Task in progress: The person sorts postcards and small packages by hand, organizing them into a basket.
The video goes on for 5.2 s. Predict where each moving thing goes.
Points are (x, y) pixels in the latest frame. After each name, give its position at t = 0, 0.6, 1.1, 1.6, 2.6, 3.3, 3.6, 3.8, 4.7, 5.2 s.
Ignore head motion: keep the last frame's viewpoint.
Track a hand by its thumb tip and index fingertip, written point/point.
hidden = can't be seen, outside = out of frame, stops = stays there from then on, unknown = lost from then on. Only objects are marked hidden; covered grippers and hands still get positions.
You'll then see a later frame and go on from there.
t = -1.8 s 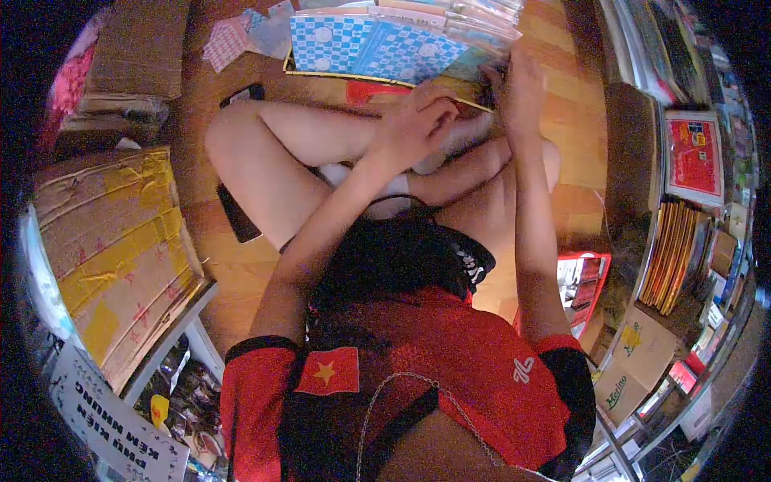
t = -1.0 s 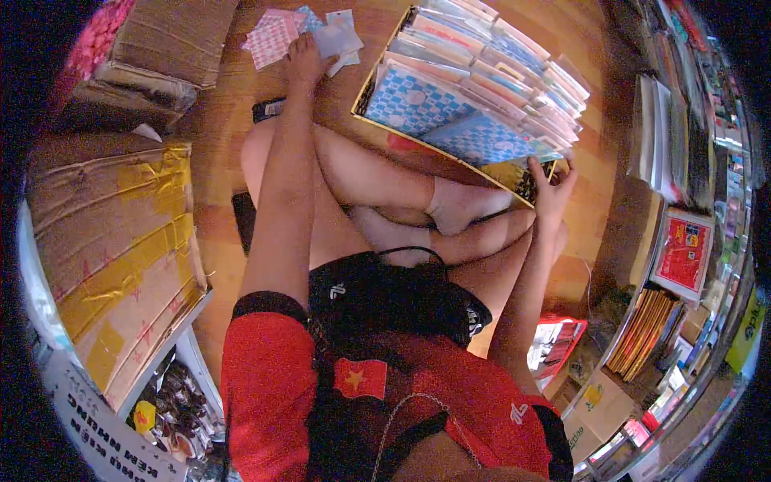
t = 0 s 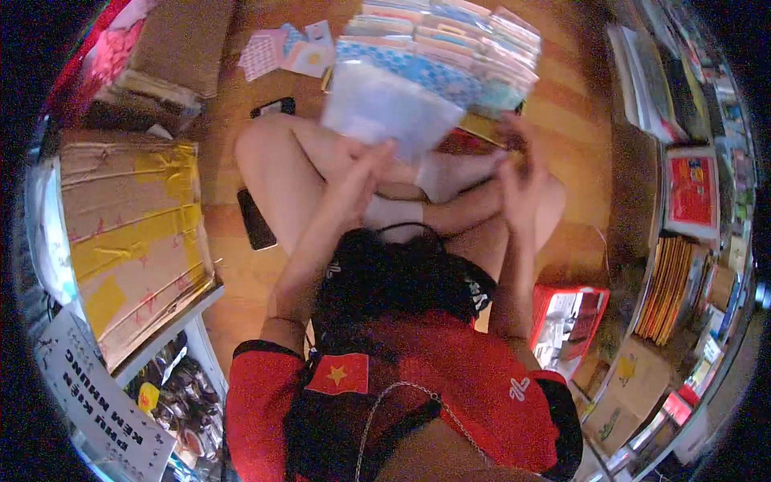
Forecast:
pale blue-white card packet: (389, 111) (510, 98) (494, 106) (499, 101) (500, 95) (500, 95) (500, 95) (500, 95) hidden hidden
pastel packet with orange circle: (311, 58) (311, 58) (311, 58) (311, 58) (311, 58) (285, 46) (301, 72) (487, 160) (495, 100) (489, 107)
left hand: (387, 142)/(390, 140) (463, 165)/(478, 134) (459, 162)/(475, 135) (457, 162)/(474, 136) (295, 70)/(298, 64) (293, 56)/(275, 53) (304, 95)/(281, 75) (439, 157)/(440, 129) (444, 90)/(461, 67) (445, 90)/(462, 68)
right hand: (493, 155)/(518, 129) (517, 109)/(528, 109) (501, 105)/(494, 96) (503, 105)/(512, 92) (496, 105)/(526, 96) (499, 107)/(531, 95) (526, 121)/(562, 101) (492, 168)/(499, 137) (496, 109)/(515, 101) (508, 115)/(520, 115)

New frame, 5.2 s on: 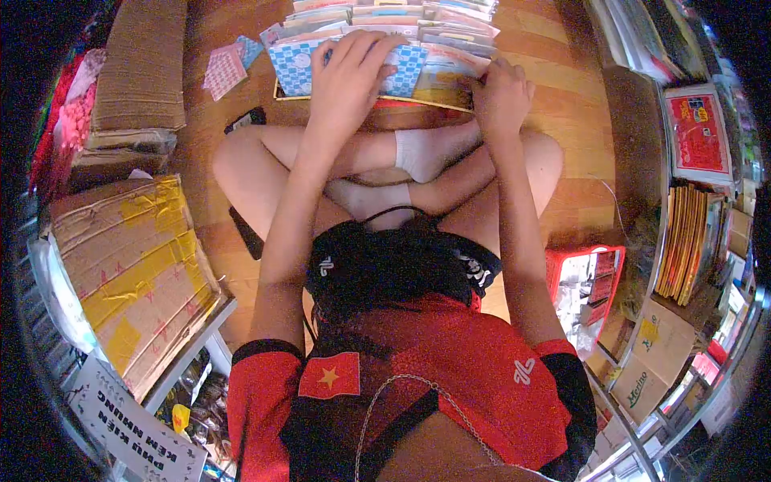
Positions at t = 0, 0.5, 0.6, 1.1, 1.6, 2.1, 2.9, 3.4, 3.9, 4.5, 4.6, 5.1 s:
pink checkered card packet: (224, 74) (224, 74) (224, 74) (220, 66) (221, 72) (214, 68) (473, 77) (453, 74) (444, 65) stops
pink checkered card packet: hidden hidden hidden hidden (222, 63) (222, 63) (222, 63) (222, 63) (222, 63) (222, 63) (220, 62) (213, 76)
left hand: (390, 67)/(401, 40) (362, 59)/(371, 34) (302, 44)/(298, 28) (245, 61)/(209, 71) (228, 68)/(202, 82) (209, 89)/(190, 81) (460, 66)/(468, 59) (431, 59)/(457, 39) (335, 44)/(337, 12) (231, 69)/(203, 92) (231, 70)/(202, 93) (218, 85)/(204, 89)
right hand: (475, 78)/(488, 74) (456, 78)/(500, 54) (455, 79)/(498, 55) (464, 84)/(500, 61) (463, 83)/(501, 59) (499, 79)/(532, 57) (509, 94)/(523, 76) (471, 70)/(494, 62) (467, 68)/(494, 57) (473, 75)/(494, 61) stops

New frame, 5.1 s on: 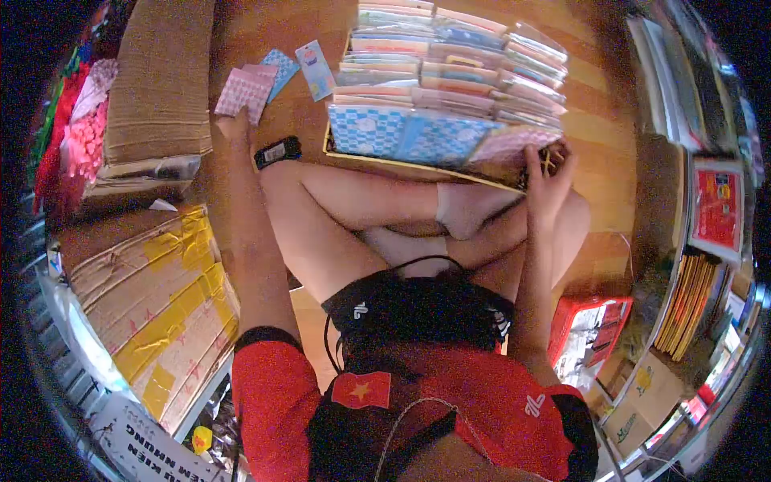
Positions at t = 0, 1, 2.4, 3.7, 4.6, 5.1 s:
pink checkered card packet: (242, 94) (532, 165) (514, 146) hidden hidden hidden
pink checkered card packet: (266, 76) (266, 76) (253, 84) (553, 187) (523, 160) (512, 150)
left hand: (246, 102)/(231, 104) (520, 151)/(539, 135) (258, 89)/(237, 108) (529, 164)/(544, 146) (505, 152)/(542, 134) (495, 145)/(530, 124)
right hand: (527, 148)/(555, 139) (540, 151)/(562, 127) (532, 150)/(556, 134) (572, 166)/(582, 143) (532, 155)/(555, 154) (531, 155)/(561, 139)

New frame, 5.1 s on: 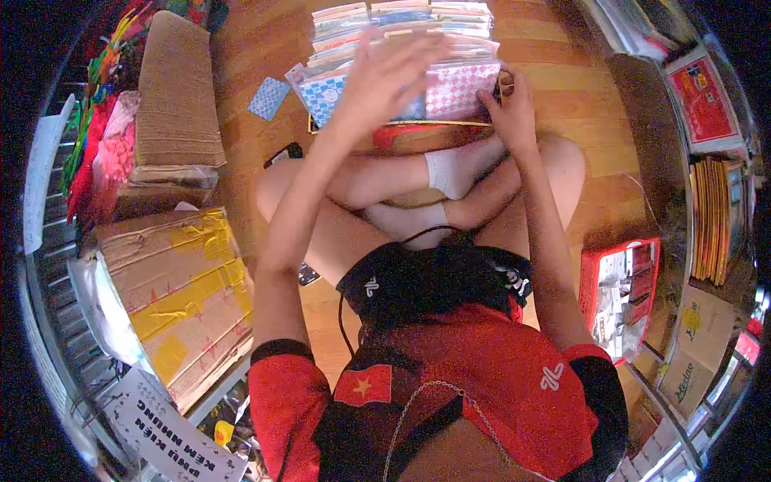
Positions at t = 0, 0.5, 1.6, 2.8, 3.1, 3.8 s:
blue checkered card packet: (269, 98) (267, 97) (308, 65) (433, 90) stops
narrow light blue package: (296, 76) (296, 76) (296, 76) (296, 76) (296, 76) (285, 88)
left hand: (421, 75)/(436, 46) (263, 105)/(247, 107) (273, 77)/(263, 66) (402, 75)/(410, 33) (262, 61)/(249, 54) (295, 98)/(278, 101)
right hand: (481, 91)/(503, 69) (477, 86)/(507, 63) (475, 85)/(504, 67) (446, 87)/(450, 49) (444, 91)/(459, 47) (448, 92)/(477, 44)

